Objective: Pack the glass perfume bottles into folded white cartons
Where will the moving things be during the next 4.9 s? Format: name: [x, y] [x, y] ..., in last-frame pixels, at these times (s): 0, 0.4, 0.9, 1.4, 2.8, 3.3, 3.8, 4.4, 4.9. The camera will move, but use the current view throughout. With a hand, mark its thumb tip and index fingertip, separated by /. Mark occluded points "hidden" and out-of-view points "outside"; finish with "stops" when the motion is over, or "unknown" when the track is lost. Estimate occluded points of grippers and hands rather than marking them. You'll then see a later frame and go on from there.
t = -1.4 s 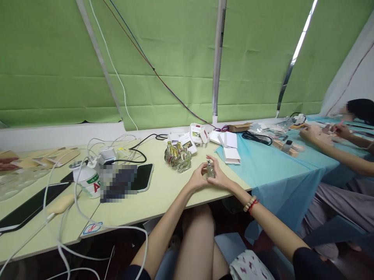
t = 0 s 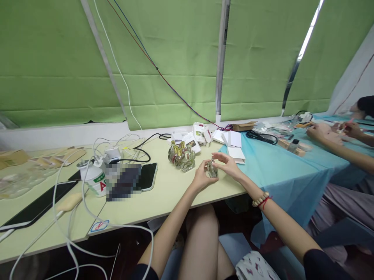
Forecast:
round glass perfume bottle: [211, 170] [211, 169] [213, 167] [214, 167] [270, 170] [306, 178] [352, 189] [214, 166] [215, 166]
left hand: [218, 179]/[212, 162] [218, 179]/[212, 162] [220, 179]/[213, 161] [220, 181]/[212, 161] [207, 160]/[204, 158] [206, 160]/[204, 158] [207, 161]/[207, 162] [213, 165]/[210, 162] [212, 164]/[210, 163]
right hand: [213, 163]/[211, 155] [213, 161]/[213, 152] [210, 173]/[213, 152] [208, 172]/[211, 155] [259, 174]/[275, 152] unknown

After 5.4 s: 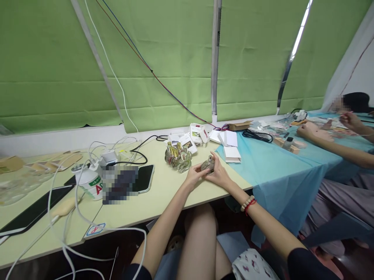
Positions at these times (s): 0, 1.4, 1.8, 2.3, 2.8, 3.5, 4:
left hand: [211, 170]/[210, 165] [206, 166]/[202, 165] [205, 167]/[203, 158] [207, 167]/[203, 161] [208, 167]/[204, 161] [209, 167]/[204, 161] [207, 166]/[199, 163]
right hand: [205, 174]/[210, 152] [205, 175]/[205, 157] [209, 171]/[207, 157] [204, 159]/[204, 149] [201, 158]/[203, 155] [205, 159]/[206, 155] [212, 157]/[208, 154]

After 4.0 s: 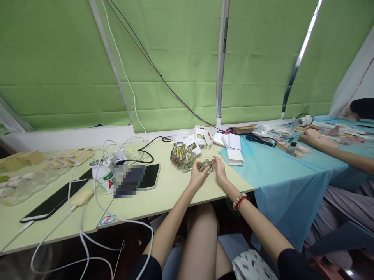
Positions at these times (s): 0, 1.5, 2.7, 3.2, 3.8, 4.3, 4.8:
left hand: [210, 167]/[203, 164] [210, 159]/[206, 156] [210, 157]/[207, 155] [208, 155]/[207, 154] [208, 155]/[206, 151] [207, 154]/[207, 154] [209, 156]/[208, 156]
right hand: [216, 158]/[211, 155] [215, 140]/[211, 145] [206, 142]/[206, 148] [210, 140]/[208, 147] [206, 143]/[207, 148] stops

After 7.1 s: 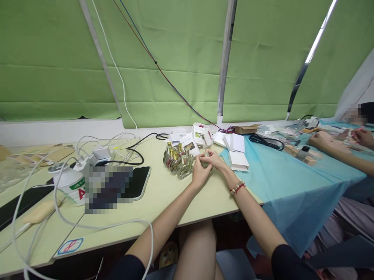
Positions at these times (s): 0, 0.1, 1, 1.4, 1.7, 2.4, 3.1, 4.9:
round glass perfume bottle: [205, 162] [205, 162] [202, 162] [201, 160] hidden hidden [179, 158] [179, 158]
left hand: [210, 164]/[205, 157] [210, 164]/[205, 157] [208, 162]/[205, 155] [203, 165]/[200, 150] [213, 175]/[218, 165] [194, 167]/[196, 171] [184, 169]/[185, 173] unknown

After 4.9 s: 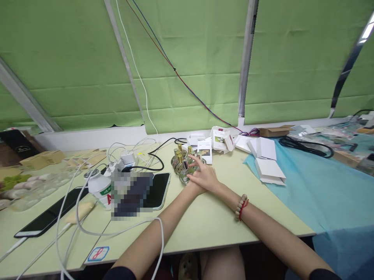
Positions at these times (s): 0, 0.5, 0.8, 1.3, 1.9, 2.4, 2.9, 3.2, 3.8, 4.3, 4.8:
plain white folding carton: [255, 147] [255, 147] [255, 147] [253, 146] [250, 146] [237, 152] [239, 161] [229, 164] [225, 166] [220, 154] [209, 155]
right hand: [189, 175]/[188, 156] [189, 173]/[183, 161] [189, 171]/[183, 159] [244, 146]/[252, 135] [251, 152]/[262, 147] [242, 149]/[252, 141] [221, 162]/[232, 147] [218, 168]/[225, 155] [219, 170]/[222, 162] [215, 157]/[228, 146] [206, 167]/[215, 149]

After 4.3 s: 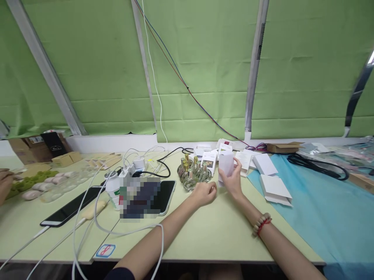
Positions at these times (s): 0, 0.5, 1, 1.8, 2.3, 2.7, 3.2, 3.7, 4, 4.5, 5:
plain white folding carton: [226, 166] [214, 166] [215, 168] [217, 169] [221, 169] [221, 158] [214, 175] [216, 176] [216, 179] [214, 180] [222, 178]
left hand: [214, 188]/[214, 193] [209, 177]/[210, 174] [211, 178]/[209, 173] [211, 178]/[209, 176] [212, 180]/[211, 175] [216, 180]/[206, 166] [209, 175]/[204, 165] [205, 176]/[202, 166] [205, 175]/[201, 164] [205, 174]/[208, 166] [216, 179]/[210, 165]
right hand: [220, 168]/[234, 158] [211, 177]/[221, 161] [211, 178]/[221, 162] [211, 177]/[225, 160] [213, 172]/[226, 161] [223, 167]/[222, 157] [211, 187]/[206, 179] [229, 160]/[227, 160] [221, 163]/[220, 170] [211, 174]/[211, 169] [224, 162]/[222, 164]

